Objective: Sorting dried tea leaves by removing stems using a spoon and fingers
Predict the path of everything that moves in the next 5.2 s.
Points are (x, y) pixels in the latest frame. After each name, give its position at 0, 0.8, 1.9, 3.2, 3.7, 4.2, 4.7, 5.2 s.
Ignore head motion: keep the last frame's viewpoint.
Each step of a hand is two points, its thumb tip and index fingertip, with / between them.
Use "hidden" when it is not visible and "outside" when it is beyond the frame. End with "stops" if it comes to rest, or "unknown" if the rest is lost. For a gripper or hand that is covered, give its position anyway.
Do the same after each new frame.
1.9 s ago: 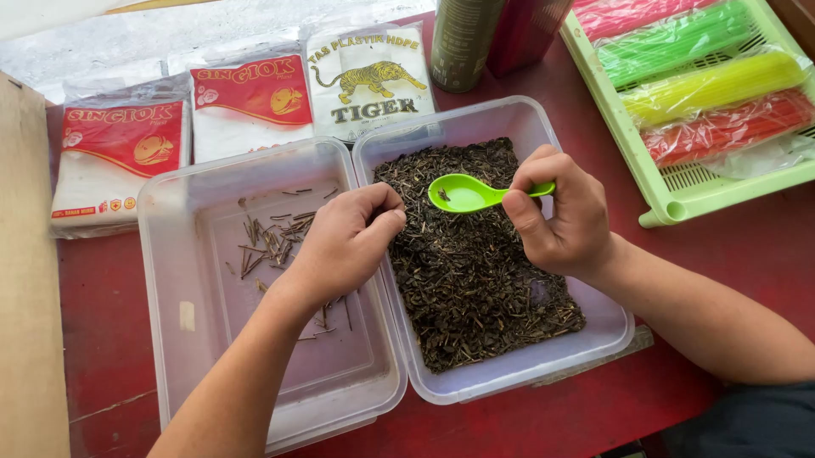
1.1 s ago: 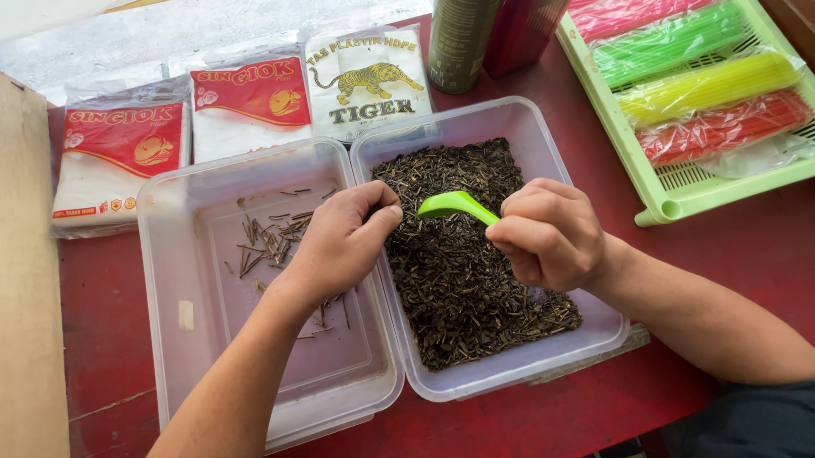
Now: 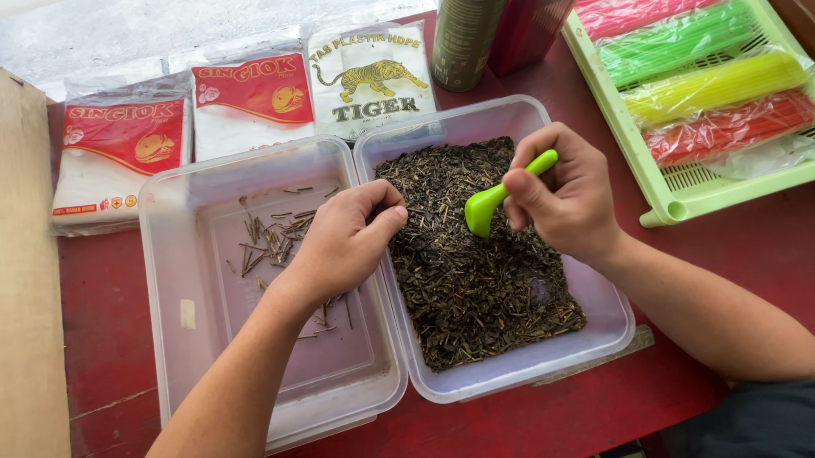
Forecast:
green plastic spoon: (494, 197) (491, 195) (505, 222) (498, 237) (502, 232) (495, 200) stops
left hand: (403, 208)/(403, 220) (404, 207)/(403, 221) (404, 208)/(404, 220) (404, 208)/(403, 218) (403, 209)/(403, 221) (405, 210)/(406, 219) (403, 215)/(405, 220) (365, 250)/(359, 260)
right hand: (507, 173)/(513, 171) (491, 194)/(510, 184) (513, 201)/(514, 208) (511, 226)/(507, 228) (501, 181)/(506, 208) (519, 155)/(510, 172) (515, 162)/(501, 170) (526, 159)/(510, 168)

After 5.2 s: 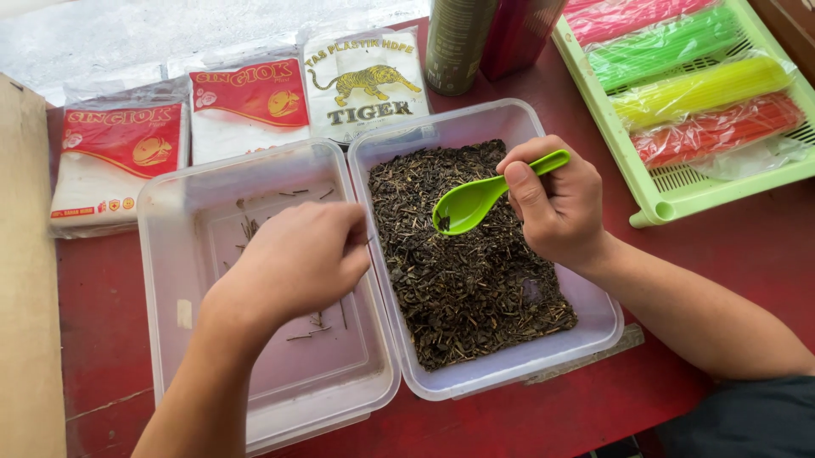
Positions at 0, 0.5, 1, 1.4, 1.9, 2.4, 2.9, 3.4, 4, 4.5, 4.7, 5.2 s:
green plastic spoon: (484, 195) (484, 201) (475, 192) (485, 182) (463, 184) (470, 196) (473, 205) (479, 195) (482, 197) (482, 196) (483, 190) (467, 183)
left hand: (359, 250)/(353, 260) (449, 225)/(411, 225) (413, 235)/(409, 248) (404, 225)/(400, 244) (397, 226)/(392, 251) (399, 227)/(392, 252) (404, 224)/(393, 250) (408, 219)/(393, 249) (364, 246)/(335, 264) (436, 231)/(414, 239) (420, 220)/(416, 223) (400, 194)/(395, 200)
right hand: (515, 160)/(500, 169) (506, 169)/(493, 180) (492, 197)/(485, 191) (504, 200)/(498, 187) (485, 196)/(477, 189) (490, 188)/(485, 187) (493, 183)/(486, 189) (510, 157)/(496, 169) (514, 162)/(500, 172) (512, 166)/(497, 176) (514, 163)/(499, 171) (493, 181)/(481, 174)

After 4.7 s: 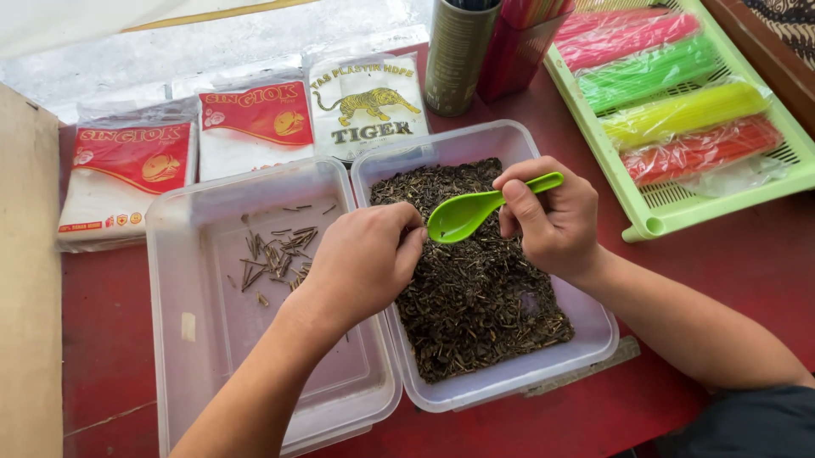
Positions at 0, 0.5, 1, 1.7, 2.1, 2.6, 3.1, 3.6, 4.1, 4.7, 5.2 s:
green plastic spoon: (480, 206) (465, 199) (434, 195) (438, 174) (453, 216) (486, 218) (477, 211) (466, 217) (453, 215) (465, 206) (475, 197)
left hand: (420, 235)/(416, 238) (401, 209)/(396, 216) (376, 194)/(379, 211) (383, 201)/(384, 216) (384, 202)/(386, 218) (386, 204)/(387, 218) (388, 205)/(388, 219) (389, 207)/(388, 219) (392, 206)/(389, 220) (394, 211)/(391, 220) (400, 218)/(408, 216)
right hand: (509, 180)/(495, 188) (490, 197)/(479, 190) (467, 209)/(447, 193) (473, 196)/(452, 176) (482, 217)/(463, 212) (524, 232)/(507, 218) (515, 227)/(497, 215) (499, 220)/(484, 214) (484, 212)/(469, 209) (501, 181)/(484, 187) (517, 174)/(500, 179)

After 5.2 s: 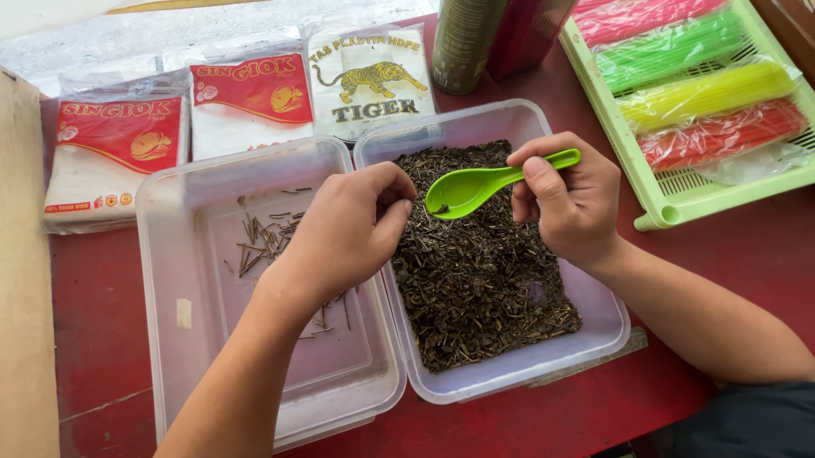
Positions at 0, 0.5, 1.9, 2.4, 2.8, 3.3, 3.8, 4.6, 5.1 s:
green plastic spoon: (485, 182) (481, 190) (485, 187) (476, 169) (484, 193) (508, 203) (506, 213) (500, 185) (526, 181)
left hand: (406, 204)/(415, 202) (328, 265)/(330, 282) (408, 223)/(412, 221) (402, 221)/(398, 231) (380, 231)/(363, 249) (397, 228)/(376, 236) (416, 220)/(399, 232) stops
right hand: (532, 159)/(512, 163) (527, 163)/(510, 170) (524, 176)/(510, 176) (510, 178)/(490, 168) (526, 193)/(510, 186) (543, 194)/(527, 196) (538, 174)/(522, 194) (523, 167)/(513, 174) (536, 137)/(536, 143)

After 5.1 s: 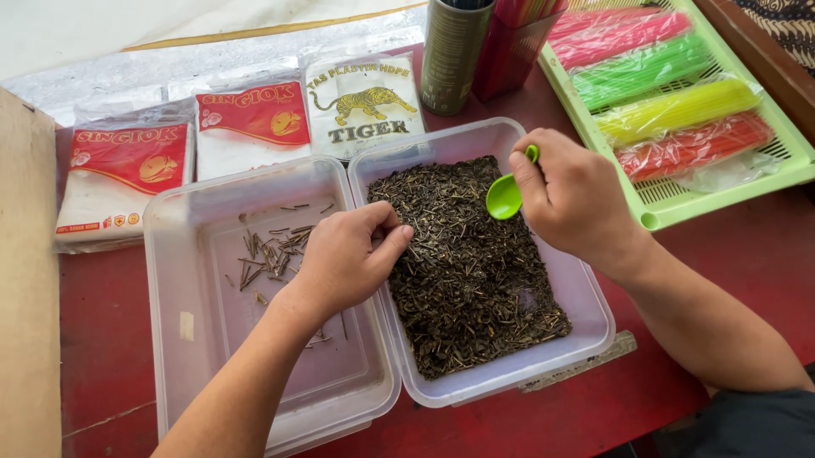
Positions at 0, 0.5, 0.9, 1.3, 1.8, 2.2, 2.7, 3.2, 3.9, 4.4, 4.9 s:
green plastic spoon: (509, 191) (509, 173) (509, 183) (514, 171) (497, 192) (513, 210) (487, 187) (524, 235) (471, 180) (498, 209) (475, 213)
right hand: (516, 150)/(516, 156) (516, 140)/(513, 150) (518, 141)/(511, 153) (534, 123)/(528, 134) (516, 144)/(503, 163) (507, 167)/(518, 169) (493, 140)/(485, 154) (509, 178)/(529, 186) (467, 141)/(473, 148) (495, 162)/(506, 169) (486, 204)/(481, 205)

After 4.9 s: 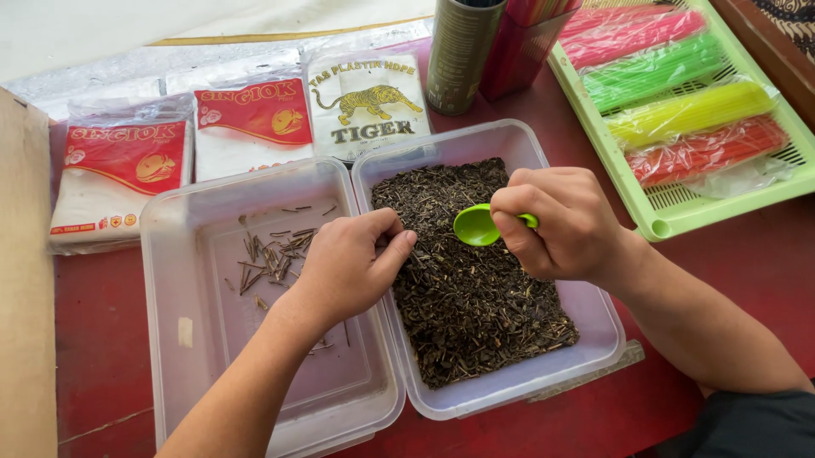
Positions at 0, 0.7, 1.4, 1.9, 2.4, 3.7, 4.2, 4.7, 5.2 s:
green plastic spoon: (484, 223) (501, 216) (503, 256) (478, 212) (461, 203) (467, 218) (469, 214) (477, 199) (476, 200)
right hand: (496, 213)/(490, 213) (507, 183)/(502, 192) (496, 207)/(501, 223) (502, 151)/(485, 174) (492, 153)/(474, 174) (494, 211)/(480, 212) (500, 174)/(485, 193) (502, 207)/(494, 203) (505, 202)/(494, 199)

